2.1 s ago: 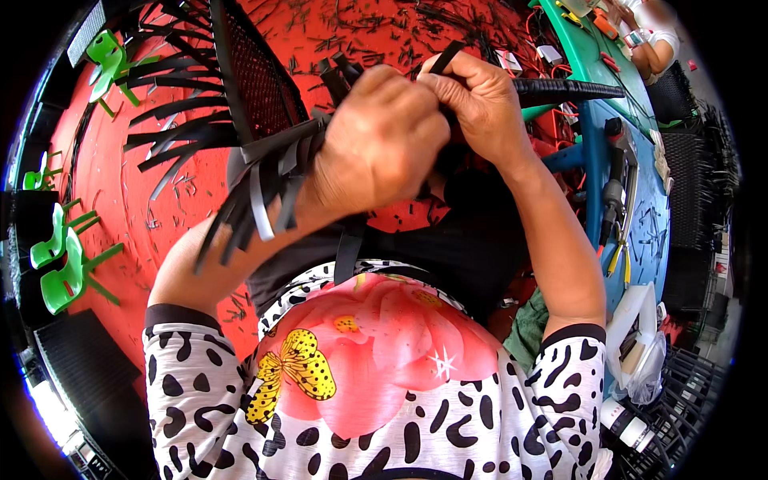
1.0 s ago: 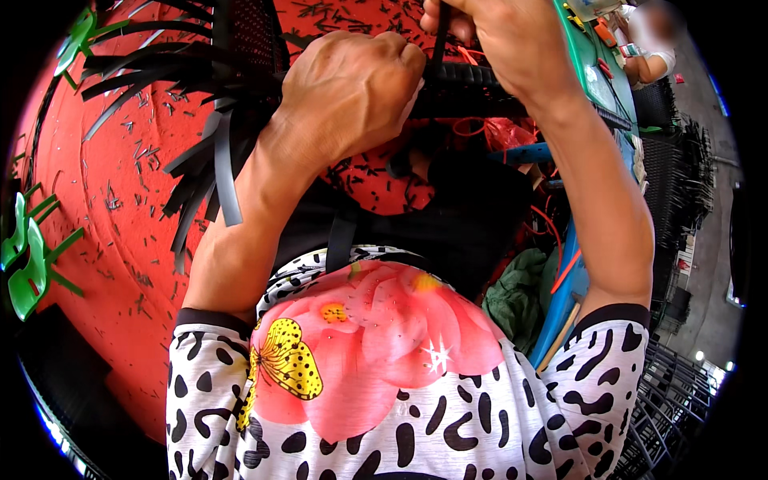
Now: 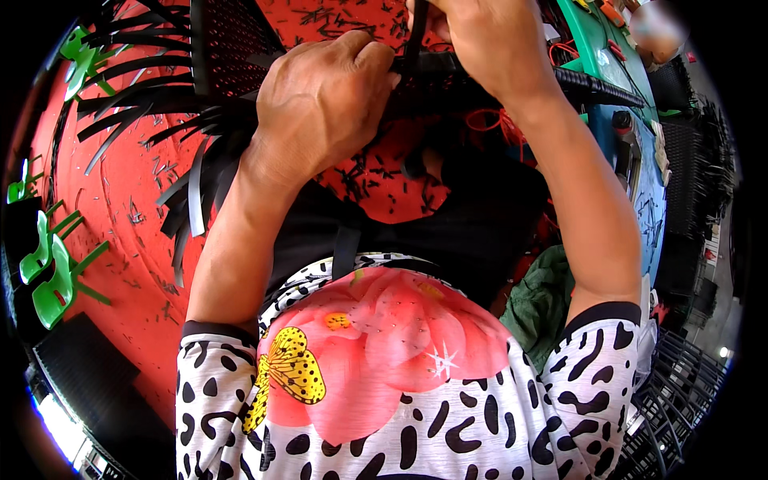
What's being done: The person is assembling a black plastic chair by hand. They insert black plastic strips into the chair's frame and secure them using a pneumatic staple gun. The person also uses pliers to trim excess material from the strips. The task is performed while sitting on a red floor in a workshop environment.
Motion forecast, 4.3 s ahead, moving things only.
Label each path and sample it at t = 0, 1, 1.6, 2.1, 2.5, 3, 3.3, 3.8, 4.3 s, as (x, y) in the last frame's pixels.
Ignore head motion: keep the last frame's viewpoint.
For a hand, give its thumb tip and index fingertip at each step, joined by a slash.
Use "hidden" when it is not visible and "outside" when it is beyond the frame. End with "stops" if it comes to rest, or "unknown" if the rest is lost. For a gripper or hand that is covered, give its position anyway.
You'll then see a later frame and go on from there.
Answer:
black woven plastic chair: (426, 86) (419, 70) (423, 74) (423, 74) (425, 78) (445, 74) (431, 75) (414, 85) (426, 82)
black plastic strip: (415, 36) (396, 28) (398, 27) (395, 30) (391, 48) (387, 73) (402, 108) (419, 94) (400, 51)
left hand: (388, 81)/(382, 54) (387, 69)/(416, 38) (378, 68)/(403, 39) (384, 64)/(411, 40) (389, 59)/(415, 38) (374, 59)/(399, 39) (376, 63)/(396, 40) (381, 81)/(391, 56) (390, 63)/(389, 46)
right hand: outside/(433, 6) (385, 15)/outside (402, 14)/(388, 9) (396, 38)/(379, 32) (406, 46)/(390, 54) (385, 76)/(374, 111) (396, 128)/(409, 137) (433, 101)/(442, 139) (547, 45)/(529, 68)

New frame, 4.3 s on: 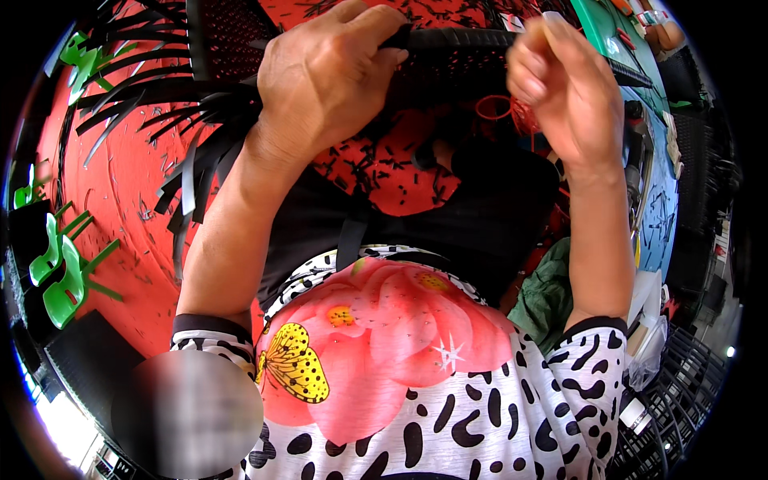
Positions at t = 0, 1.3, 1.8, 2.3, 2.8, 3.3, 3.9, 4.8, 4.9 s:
black woven plastic chair: (426, 70) (422, 59) (378, 74) (386, 74) (389, 69) (461, 63) (480, 55) (410, 61) (399, 60)
gray pneumatic staple gun: hidden (685, 157) (558, 86) (555, 57) (570, 76) (661, 164) (627, 160) hidden hidden
wooden-handled hammer: (588, 339) (588, 339) (588, 339) (588, 339) (588, 339) (588, 339) (595, 318) (613, 209) (575, 119)
black plastic strip: (397, 38) outside hidden hidden hidden outside outside outside outside
left hand: (387, 52)/(385, 34) (370, 7)/(346, 7) (386, 11)/(366, 13) (391, 9)/(380, 10) outside/(365, 2) (375, 12)/(341, 15) (306, 6)/(299, 11) outside outside
right hand: (550, 26)/(532, 51) (685, 165)/(681, 155) (559, 177)/(540, 139) (561, 136)/(521, 87) (553, 120)/(529, 95) (660, 160)/(663, 150) (637, 159)/(650, 160) (609, 209)/(628, 157) (568, 135)/(580, 55)

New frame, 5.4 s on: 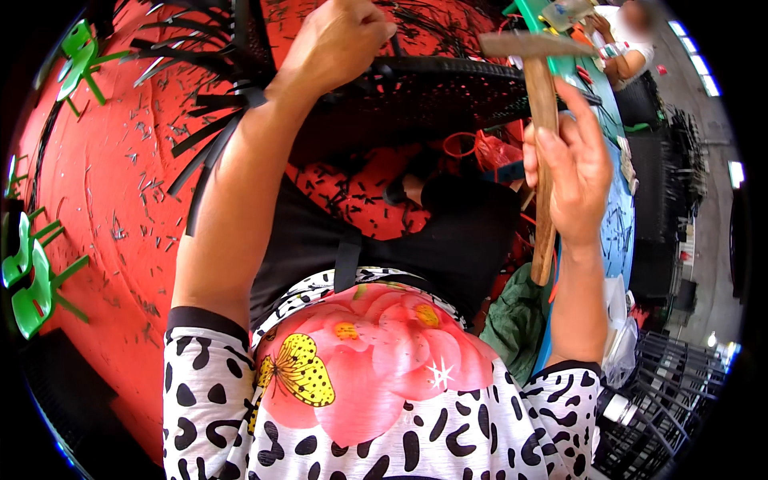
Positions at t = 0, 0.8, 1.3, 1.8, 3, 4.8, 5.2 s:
black woven plastic chair: (408, 102) (431, 95) (414, 93) (403, 103) (405, 105) (424, 121) (424, 108)
wooden-handled hammer: (544, 132) (565, 331) stops
yellow-handled pliers: (597, 255) (597, 255) (627, 217) (461, 76) (587, 243) stops
black plastic strip: (395, 46) (326, 14) (369, 27) (395, 49) hidden hidden hidden
black plastic strip: hidden hidden hidden hidden hidden (446, 41) (405, 63)
left hand: (386, 27)/(379, 30) (327, 24)/(326, 13) (353, 27)/(364, 17) (387, 44)/(388, 41) (380, 25)/(402, 13) (402, 94)/(395, 78) (395, 98)/(392, 79)
right hand: (543, 129)/(549, 78) (578, 262)/(606, 260) (626, 221)/(623, 213) (494, 112)/(486, 60) (573, 172)/(579, 155) (446, 55)/(450, 73) (380, 10)/(393, 26)

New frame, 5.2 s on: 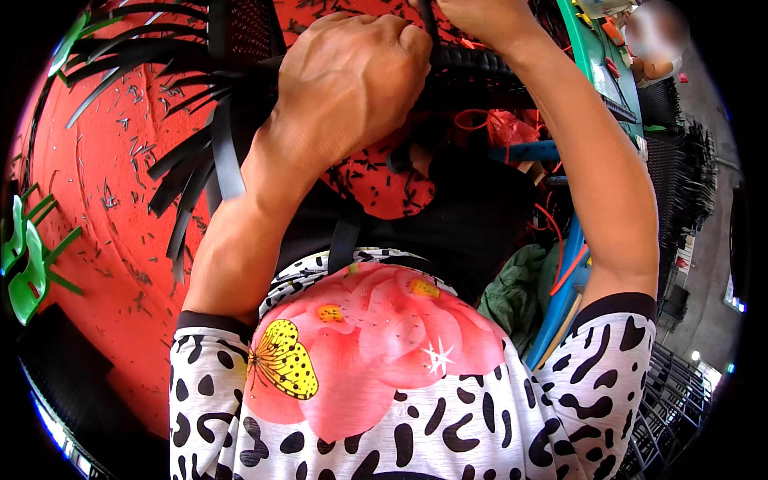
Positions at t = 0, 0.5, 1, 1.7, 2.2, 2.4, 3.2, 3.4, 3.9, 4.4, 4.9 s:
black woven plastic chair: (450, 82) (457, 72) (457, 81) (453, 84) (450, 88) (453, 89) (410, 88) (413, 89) (442, 74) (459, 88) (497, 90)
gray pneumatic staple gun: (642, 218) (642, 218) (642, 218) (642, 218) (642, 218) (642, 218) (642, 218) (642, 218) (642, 218) (642, 218) (611, 174)
black plastic strip: (428, 24) (412, 22) hidden hidden (406, 30) (406, 36) (410, 62) (413, 54) (405, 24) hidden hidden
left hand: (412, 65)/(411, 42) (413, 61)/(444, 35) (401, 53)/(436, 31) (407, 52)/(444, 33) (403, 54)/(437, 37) (411, 53)/(444, 37) (393, 57)/(407, 37) (384, 53)/(407, 13) (394, 61)/(398, 14) (400, 54)/(408, 35) (374, 43)/(384, 27)
right hand: outside (384, 12)/(388, 11) (421, 7)/(399, 5) (407, 34)/(396, 32) (405, 28)/(394, 24) (425, 38)/(415, 45) (411, 68)/(427, 62) (431, 72)/(447, 68) (416, 26)/(424, 23) (419, 16)/(421, 22) (607, 175)/(622, 190)

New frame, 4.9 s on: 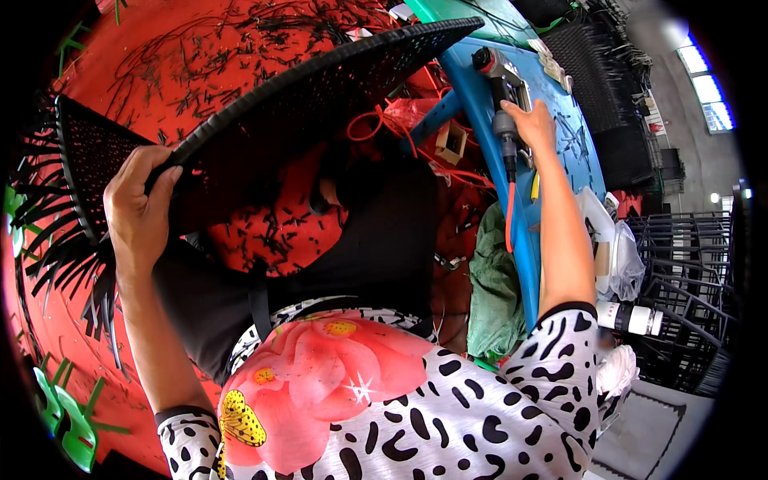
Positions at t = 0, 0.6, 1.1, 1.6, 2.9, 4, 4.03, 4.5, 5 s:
black woven plastic chair: (270, 132) (219, 165) (209, 177) (211, 171) (254, 146) (218, 149) (211, 154) (202, 176) (197, 179)
gray pneumatic staple gun: (506, 98) (530, 111) (131, 262) (85, 303) (504, 103) (442, 116) stops
yellow-handled pliers: (535, 186) (535, 186) (535, 186) (535, 186) (535, 186) (581, 140) (570, 132) (220, 129) (397, 80)
black plastic strip: hidden hidden hidden hidden hidden (152, 140) (152, 140) (172, 149) hidden
left hand: (172, 169)/(168, 155) (181, 170)/(159, 111) (187, 165)/(146, 110) (180, 159)/(158, 108) (185, 157)/(163, 112) (163, 163)/(145, 108) (163, 166)/(146, 111) (173, 171)/(157, 112) (158, 162)/(135, 111)
right hand: (502, 102)/(531, 105) (526, 113)/(531, 108) (348, 273)/(343, 215) (302, 271)/(289, 204) (501, 107)/(511, 88) (572, 146)/(574, 135) (561, 132)/(565, 117) (267, 134)/(241, 90) (392, 100)/(393, 60)

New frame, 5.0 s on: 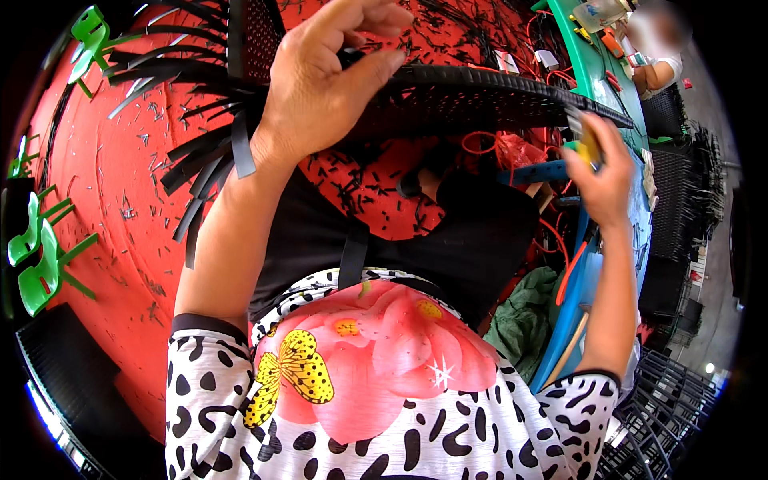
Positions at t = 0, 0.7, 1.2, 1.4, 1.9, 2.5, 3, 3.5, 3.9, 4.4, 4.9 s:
black woven plastic chair: (420, 106) (394, 108) (302, 107) (306, 103) (428, 117) (439, 102) (432, 96) (431, 103) (431, 103) (430, 105) (419, 106)
yellow-handled pliers: (584, 142) (607, 278) (607, 278) (607, 278) (607, 278) (607, 278) (607, 278) (607, 278) (607, 278) (607, 278) hidden
black plastic strip: hidden (383, 43) (404, 50) (413, 53) (438, 64) (415, 49) (404, 51) (395, 45) hidden hidden hidden
left hand: (383, 59)/outside (353, 8)/outside (439, 118)/(476, 97) (467, 110)/(473, 75) (409, 94)/(394, 70) (407, 97)/(395, 73) (392, 90)/(416, 58) (388, 86)/(416, 59) (390, 84)/(414, 60) (387, 89)/(417, 62) (386, 86)/(407, 65)
right hand: (569, 152)/(585, 123) (430, 88)/(434, 38) (429, 58)/(423, 54) (442, 54)/(432, 54) (428, 50)/(439, 80) outside/(415, 21) (378, 41)/(389, 47) (414, 45)/(381, 29) (402, 43)/(386, 40) (396, 67)/(384, 70) (416, 51)/(405, 42)

